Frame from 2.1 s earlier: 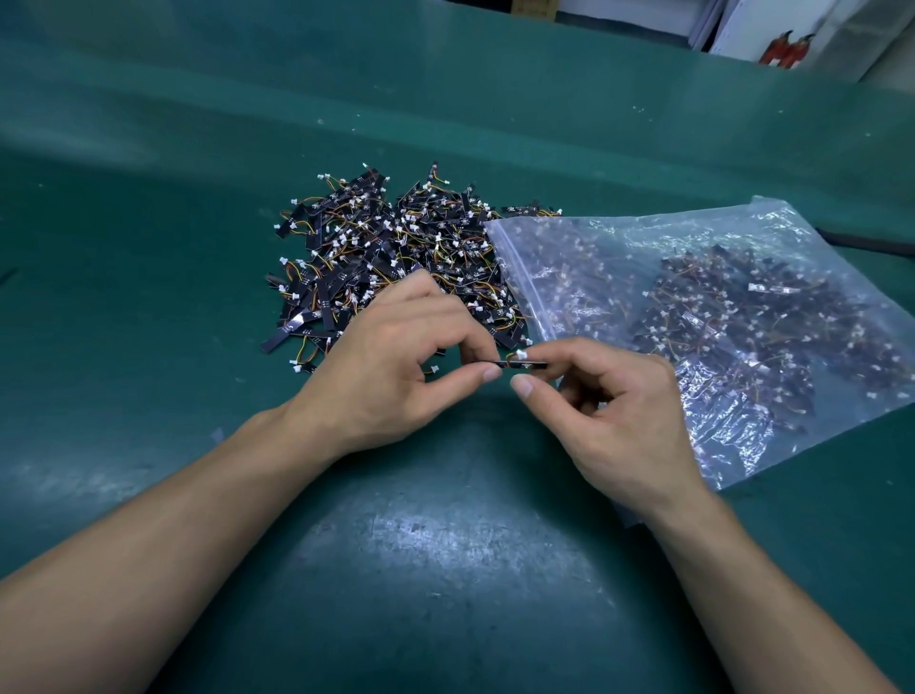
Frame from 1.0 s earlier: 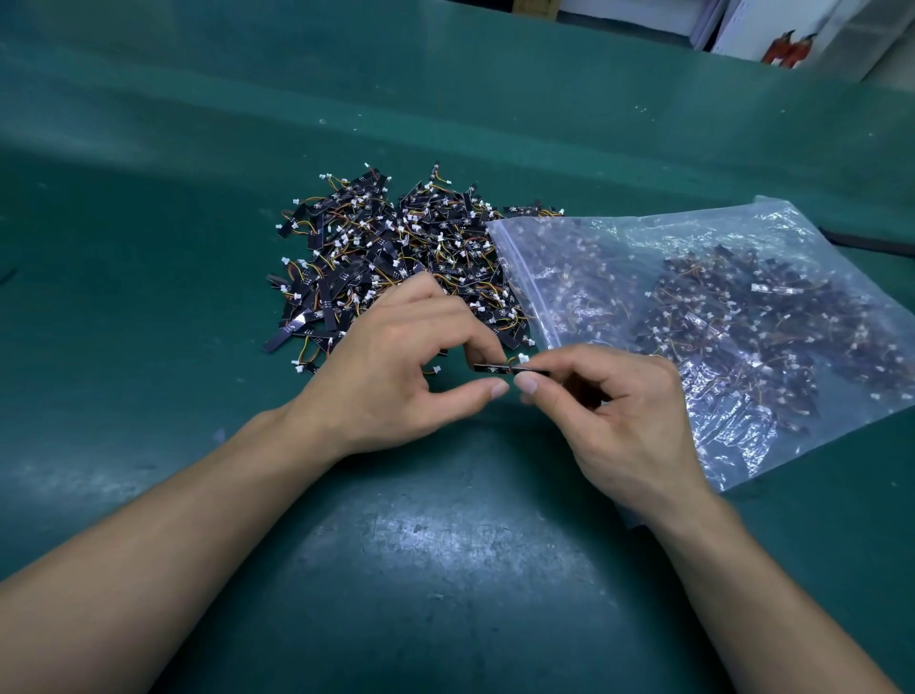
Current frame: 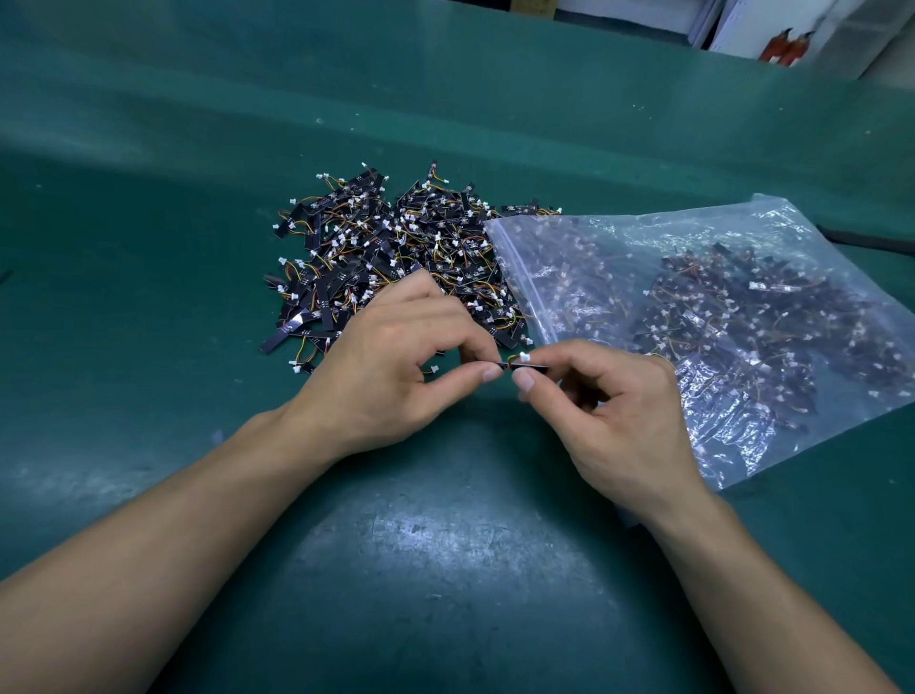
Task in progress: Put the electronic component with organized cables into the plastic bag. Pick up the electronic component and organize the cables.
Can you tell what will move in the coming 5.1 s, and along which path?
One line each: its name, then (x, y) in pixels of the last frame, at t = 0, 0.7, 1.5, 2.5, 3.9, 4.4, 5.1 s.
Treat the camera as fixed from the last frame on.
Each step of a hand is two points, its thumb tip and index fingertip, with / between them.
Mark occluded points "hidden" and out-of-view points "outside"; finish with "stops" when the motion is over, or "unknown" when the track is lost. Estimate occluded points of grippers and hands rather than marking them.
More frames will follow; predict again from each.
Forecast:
clear plastic zip bag of components: (699, 335) (699, 335) (699, 335) (699, 335) (758, 325) (696, 334) (700, 336)
left hand: (494, 360)/(484, 363) (496, 366)/(486, 348) (496, 362)/(483, 359) (492, 354)/(478, 359) (608, 337)/(579, 353) (449, 345)/(444, 343) (500, 349)/(494, 352)
right hand: (520, 373)/(516, 368) (527, 365)/(525, 381) (522, 368)/(520, 375) (548, 372)/(568, 341) (634, 321)/(656, 305) (552, 369)/(561, 353) (509, 377)/(511, 375)

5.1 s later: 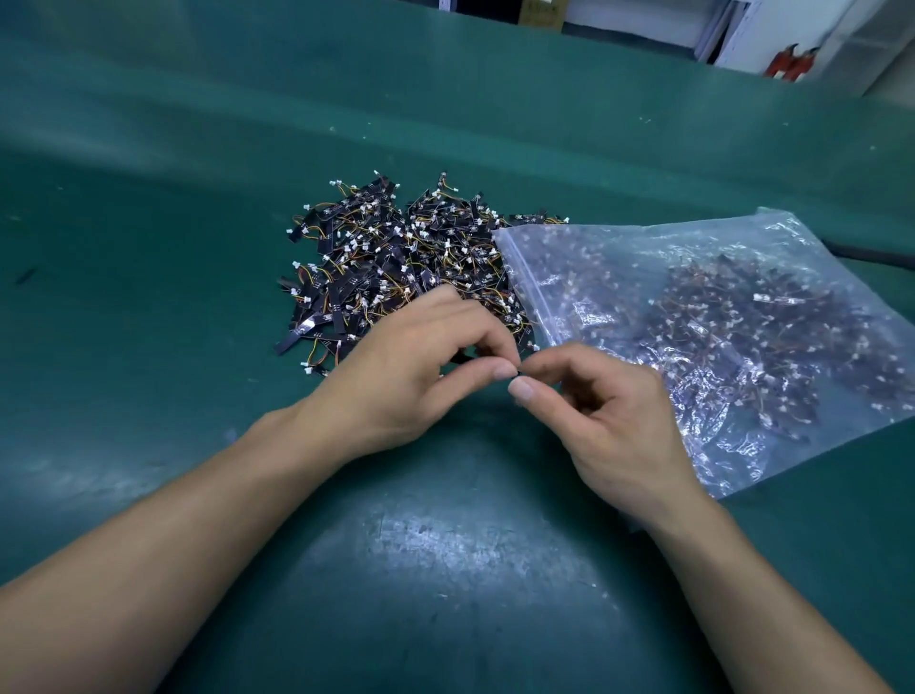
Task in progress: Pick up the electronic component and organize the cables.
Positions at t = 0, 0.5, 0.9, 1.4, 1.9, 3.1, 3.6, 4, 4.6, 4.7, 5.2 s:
small black wired component: (519, 371) (516, 348) (522, 353) (523, 363) (525, 371) stops
left hand: (508, 355)/(503, 357) (483, 344)/(489, 344) (500, 349)/(500, 340) (495, 355)/(488, 362) (495, 363)/(488, 367) (501, 378)/(498, 373) (499, 374)/(493, 373) (497, 368)/(490, 372) (496, 367)/(489, 371) (498, 371)/(492, 371) (495, 361)/(488, 367)
right hand: (517, 382)/(518, 381) (543, 355)/(543, 367) (549, 351)/(540, 367) (528, 374)/(528, 371) (522, 381)/(522, 375) (528, 382)/(523, 397) (529, 379)/(523, 395) (524, 382)/(519, 386) stops

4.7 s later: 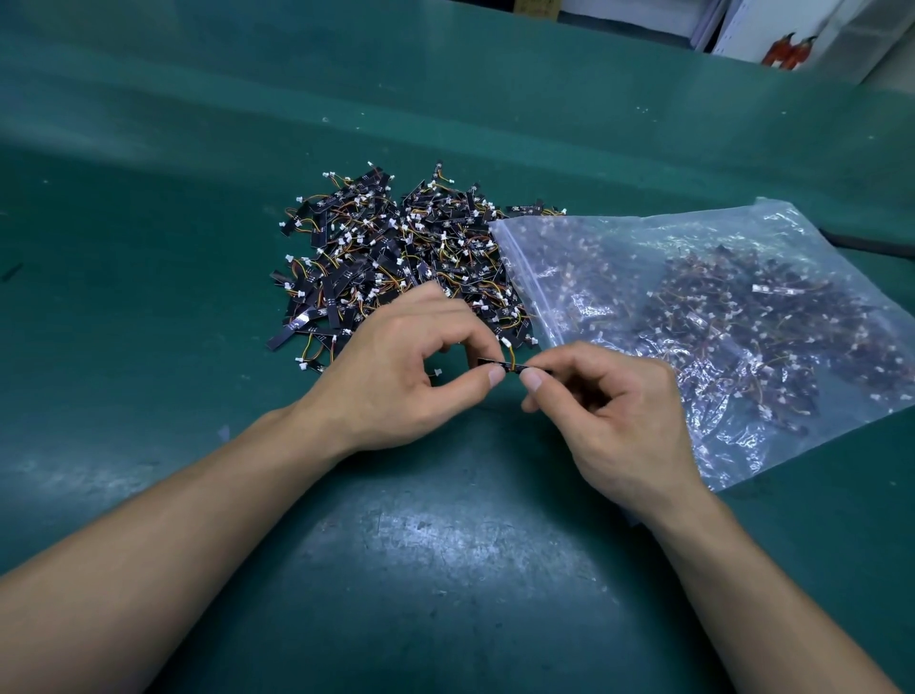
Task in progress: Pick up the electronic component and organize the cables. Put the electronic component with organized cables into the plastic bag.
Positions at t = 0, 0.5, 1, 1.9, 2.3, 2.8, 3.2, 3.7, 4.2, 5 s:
clear plastic zip bag of components: (703, 336) (703, 336) (703, 336) (703, 336) (703, 336) (703, 336) (703, 336) (710, 336) (753, 328) (757, 319)
small black wired component: (512, 366) (517, 366) (519, 364) (514, 364) (513, 364) (519, 364) (516, 363) (513, 358) (535, 342) hidden
left hand: (497, 365)/(490, 365) (493, 354)/(486, 361) (499, 356)/(488, 362) (497, 365)/(494, 360) (493, 358)/(486, 363) (494, 358)/(487, 362) (496, 360)/(489, 361) (494, 356)/(477, 365) (522, 324)/(511, 345) (615, 337)/(605, 359)
right hand: (528, 373)/(524, 386) (525, 375)/(521, 381) (526, 374)/(523, 376) (531, 366)/(527, 382) (527, 370)/(526, 381) (522, 373)/(522, 377) (530, 366)/(526, 378) (574, 376)/(579, 344) (641, 338)/(619, 314) (650, 325)/(643, 302)

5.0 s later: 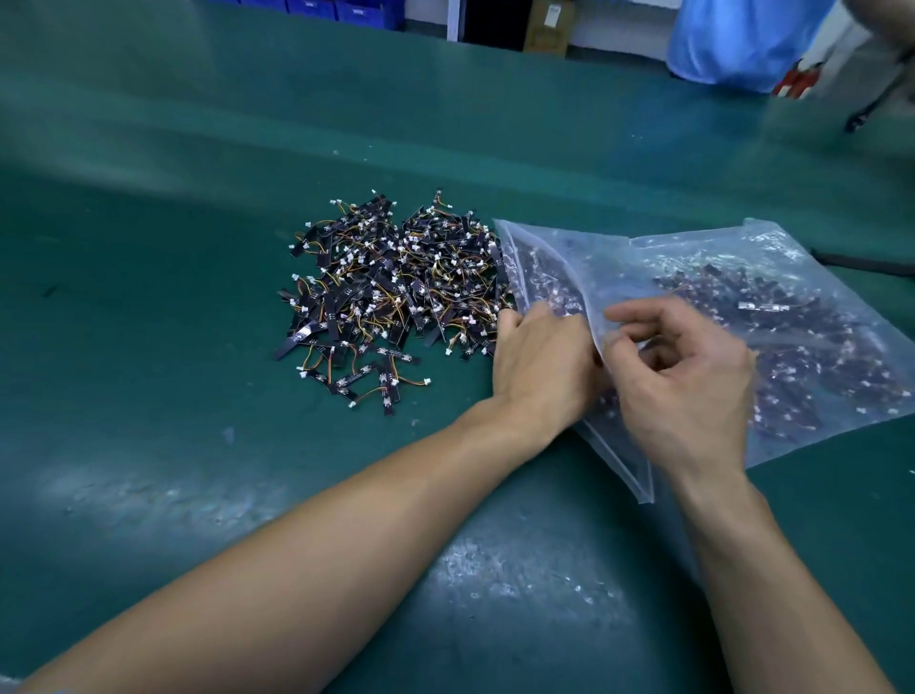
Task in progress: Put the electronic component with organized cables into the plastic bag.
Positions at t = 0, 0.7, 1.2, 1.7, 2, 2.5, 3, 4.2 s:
clear plastic zip bag of components: (711, 329) (677, 342) (683, 348) stops
small black wired component: hidden hidden (447, 373) (480, 383) (485, 372) (498, 370) stops
left hand: (595, 349)/(582, 369) (438, 383)/(434, 380) (461, 344)/(456, 341) (484, 359)/(480, 349) (470, 352)/(478, 331) (477, 368)/(468, 374) (486, 376)/(474, 377) (478, 371)/(472, 374)
right hand: (620, 336)/(610, 314) (558, 387)/(546, 375) (513, 382)/(515, 374) (496, 387)/(496, 392) (512, 373)/(510, 363) (504, 378)/(503, 374) (512, 371)/(505, 380) (507, 379)/(505, 389)

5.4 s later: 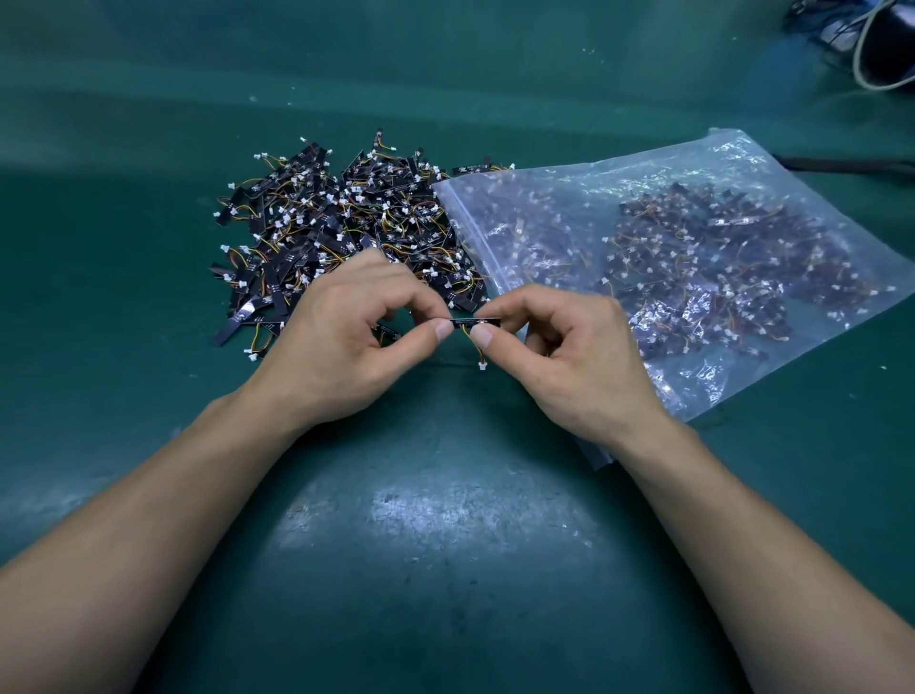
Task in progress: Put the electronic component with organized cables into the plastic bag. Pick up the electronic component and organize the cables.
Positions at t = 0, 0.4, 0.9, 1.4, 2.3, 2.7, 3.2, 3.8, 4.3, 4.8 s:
clear plastic zip bag of components: (658, 273) (658, 273) (658, 273) (658, 273) (658, 273) (658, 273) (658, 273) (665, 273) (683, 264) (689, 261)
small black wired component: (467, 321) (466, 322) (467, 325) (468, 325) (466, 330) (465, 327) (466, 327) (467, 324) (469, 296) hidden
left hand: (444, 320)/(438, 330) (450, 328)/(447, 328) (447, 323)/(438, 334) (449, 323)/(439, 334) (451, 329)/(442, 338) (448, 326)/(439, 337) (448, 328)/(442, 334) (455, 326)/(431, 340) (452, 294)/(445, 312) (554, 293)/(546, 313)
right hand: (478, 329)/(478, 329) (485, 328)/(484, 338) (479, 333)/(479, 339) (479, 333)/(480, 337) (481, 329)/(482, 341) (480, 330)/(477, 338) (480, 330)/(480, 342) (524, 331)/(527, 299) (570, 291)/(551, 272) (592, 272)/(577, 244)

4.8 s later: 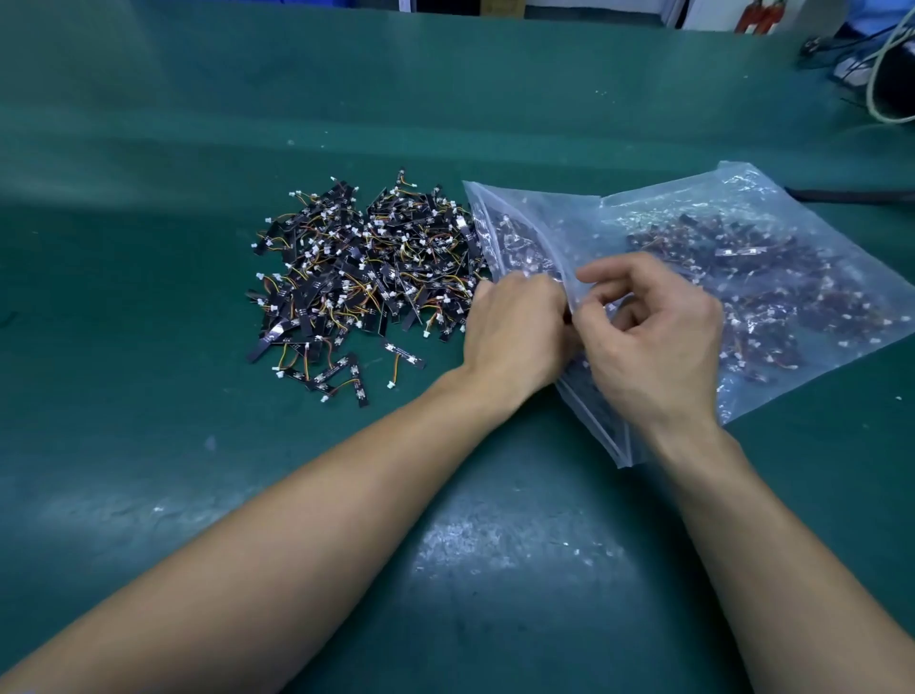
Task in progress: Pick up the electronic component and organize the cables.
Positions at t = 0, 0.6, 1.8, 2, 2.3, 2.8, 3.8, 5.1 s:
clear plastic zip bag of components: (683, 291) (662, 299) stops
left hand: (558, 319)/(549, 338) (412, 335)/(415, 332) (467, 360)/(465, 352) (460, 353)/(457, 349) (458, 356)/(451, 356) (460, 360)/(457, 354) (459, 355)/(453, 358) (457, 351)/(450, 351)
right hand: (591, 301)/(577, 274) (538, 343)/(528, 330) (483, 362)/(484, 373) (490, 355)/(489, 366) (485, 358)/(486, 368) (489, 354)/(488, 364) (485, 357)/(482, 365) (485, 355)/(482, 351)

